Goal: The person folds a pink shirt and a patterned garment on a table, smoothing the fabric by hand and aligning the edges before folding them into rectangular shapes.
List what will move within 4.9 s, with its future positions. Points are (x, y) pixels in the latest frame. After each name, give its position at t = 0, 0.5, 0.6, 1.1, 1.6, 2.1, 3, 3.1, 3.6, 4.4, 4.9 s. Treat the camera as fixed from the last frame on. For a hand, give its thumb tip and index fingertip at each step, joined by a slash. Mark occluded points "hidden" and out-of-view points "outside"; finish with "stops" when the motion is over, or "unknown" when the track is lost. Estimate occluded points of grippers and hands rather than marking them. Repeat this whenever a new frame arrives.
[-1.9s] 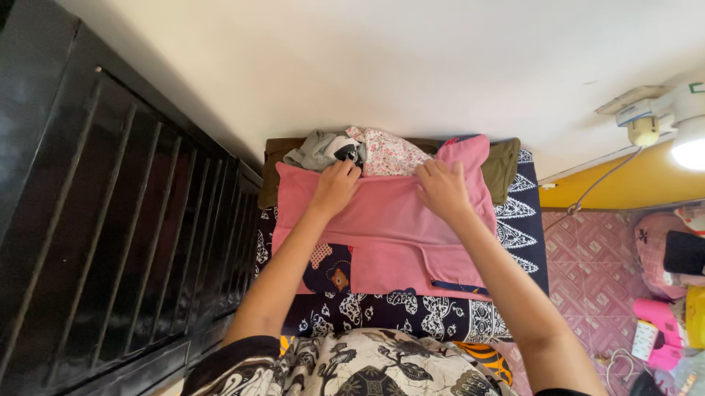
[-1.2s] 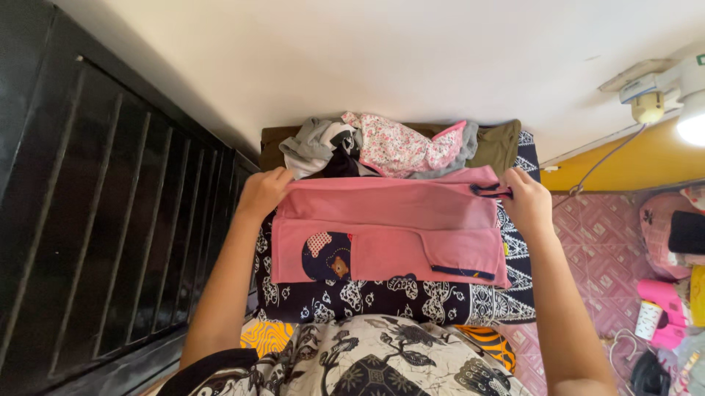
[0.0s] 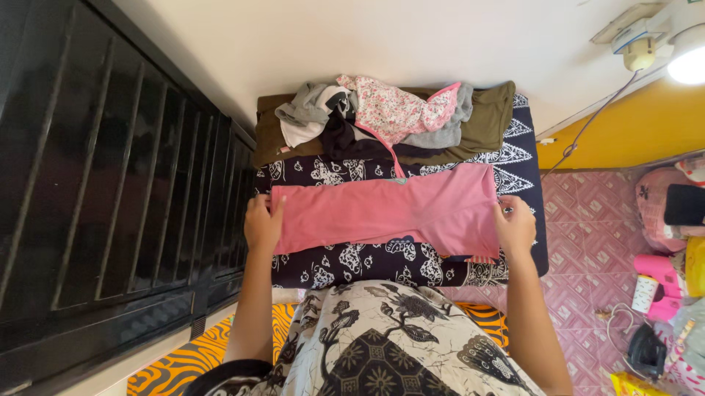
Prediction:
left hand: (285, 200)/(273, 202) (314, 230)/(299, 212) (316, 244)/(306, 221) (278, 220)/(278, 216) (286, 212)/(276, 210) (282, 190)/(273, 190) (263, 179)/(265, 180) (260, 178)/(263, 181) (258, 175)/(260, 175) (267, 169)/(262, 169) (266, 170)/(260, 171)
right hand: (491, 205)/(498, 202) (485, 222)/(497, 224) (488, 227)/(500, 232) (514, 229)/(511, 234) (500, 224)/(507, 221) (487, 205)/(501, 207) (512, 194)/(515, 200) (512, 194)/(517, 202) (512, 178)/(516, 190) (500, 170)/(500, 174) (498, 168)/(499, 173)

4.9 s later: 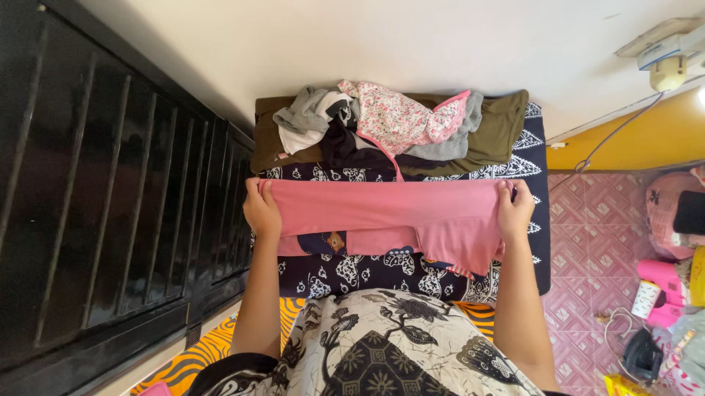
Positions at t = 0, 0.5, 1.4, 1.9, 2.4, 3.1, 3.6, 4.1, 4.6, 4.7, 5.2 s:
left hand: (267, 181)/(262, 181) (304, 207)/(284, 190) (295, 221)/(300, 204) (297, 222)/(291, 218) (297, 219)/(292, 215) (289, 226)/(288, 220) (279, 226)/(282, 218) (287, 192)/(279, 175) (282, 182)/(279, 181) (282, 181)/(279, 180) (281, 179)/(272, 181)
right hand: (502, 182)/(503, 187) (497, 205)/(512, 209) (493, 239)/(493, 245) (497, 231)/(493, 235) (503, 228)/(496, 228) (491, 244)/(491, 245) (498, 223)/(500, 223) (496, 187)/(501, 181) (505, 186)/(505, 182) (505, 184)/(509, 181) (504, 183)/(512, 187)

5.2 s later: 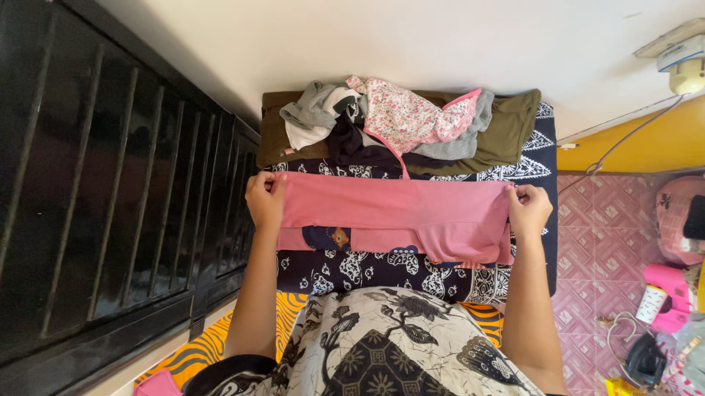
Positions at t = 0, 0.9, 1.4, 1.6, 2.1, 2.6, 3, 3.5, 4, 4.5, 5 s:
left hand: (283, 177)/(275, 179) (322, 176)/(305, 164) (374, 210)/(362, 180) (327, 201)/(306, 175) (308, 222)/(299, 208) (291, 218)/(291, 210) (340, 209)/(340, 197) (312, 197)/(294, 171) (365, 201)/(355, 174) (336, 192)/(317, 169) (357, 203)/(338, 179)
right hand: (509, 187)/(516, 191) (494, 188)/(524, 176) (432, 206)/(447, 180) (474, 203)/(493, 181) (415, 219)/(426, 205) (397, 215)/(400, 212) (397, 211)/(396, 193) (479, 207)/(498, 187) (408, 206)/(413, 179) (474, 204)/(493, 184) (453, 214)/(468, 188)

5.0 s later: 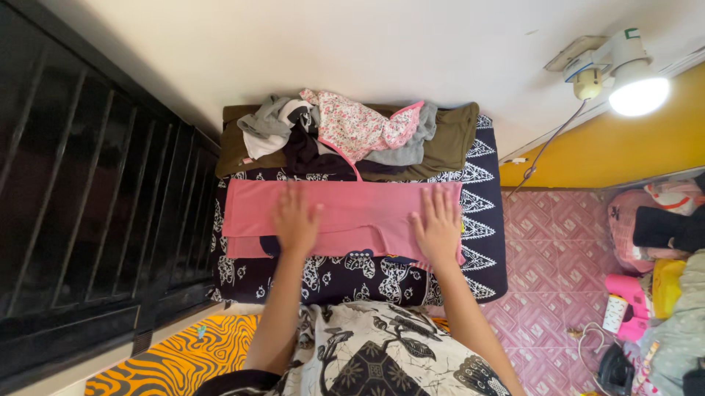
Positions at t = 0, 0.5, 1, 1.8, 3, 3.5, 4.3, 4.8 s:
left hand: (320, 206)/(301, 184) (354, 209)/(339, 187) (294, 186)/(290, 166) (232, 175)/(224, 171) (347, 211)/(338, 182) (274, 205)/(253, 182) (305, 205)/(290, 182) (314, 202)/(304, 176)
right hand: (412, 212)/(425, 187) (412, 210)/(422, 188) (407, 207)/(414, 181) (457, 178)/(467, 174) (391, 209)/(400, 183) (416, 210)/(428, 184) (392, 214)/(398, 187) (394, 208)/(406, 183)

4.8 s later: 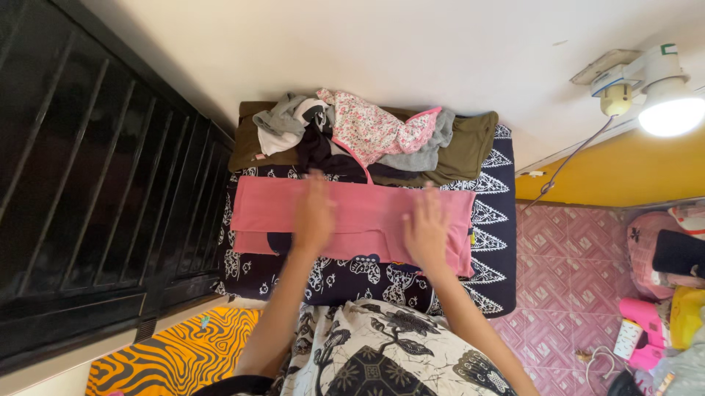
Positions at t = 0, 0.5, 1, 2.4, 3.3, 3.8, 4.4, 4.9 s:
left hand: (329, 203)/(321, 176) (306, 202)/(287, 178) (376, 218)/(372, 190) (284, 193)/(266, 170) (282, 202)/(267, 179) (384, 245)/(395, 232) (395, 251)/(402, 238) (402, 240)/(401, 238)
right hand: (409, 215)/(422, 190) (430, 216)/(445, 190) (383, 215)/(387, 189) (455, 211)/(471, 190) (452, 215)/(466, 194) (396, 262)/(408, 241) (459, 274)/(456, 256) (451, 283)/(453, 264)

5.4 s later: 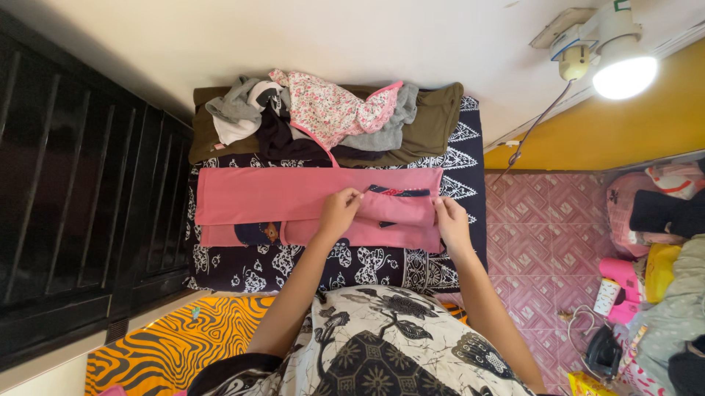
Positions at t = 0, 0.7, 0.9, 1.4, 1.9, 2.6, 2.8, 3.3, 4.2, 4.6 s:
left hand: (366, 196)/(362, 199) (371, 184)/(364, 187) (375, 190)/(363, 178) (377, 209)/(376, 182) (370, 202)/(369, 176) (313, 197)/(303, 172) (319, 197)/(307, 170) (242, 191)/(223, 166) (266, 198)/(253, 172) (254, 200)/(240, 173)
right hand: (433, 201)/(426, 202) (429, 185)/(431, 182) (425, 189)/(434, 177) (402, 205)/(408, 179) (401, 197)/(408, 172) (391, 195)/(402, 170) (340, 199)/(341, 173) (346, 198)/(341, 171) (310, 195)/(317, 170) (298, 211)/(304, 184)

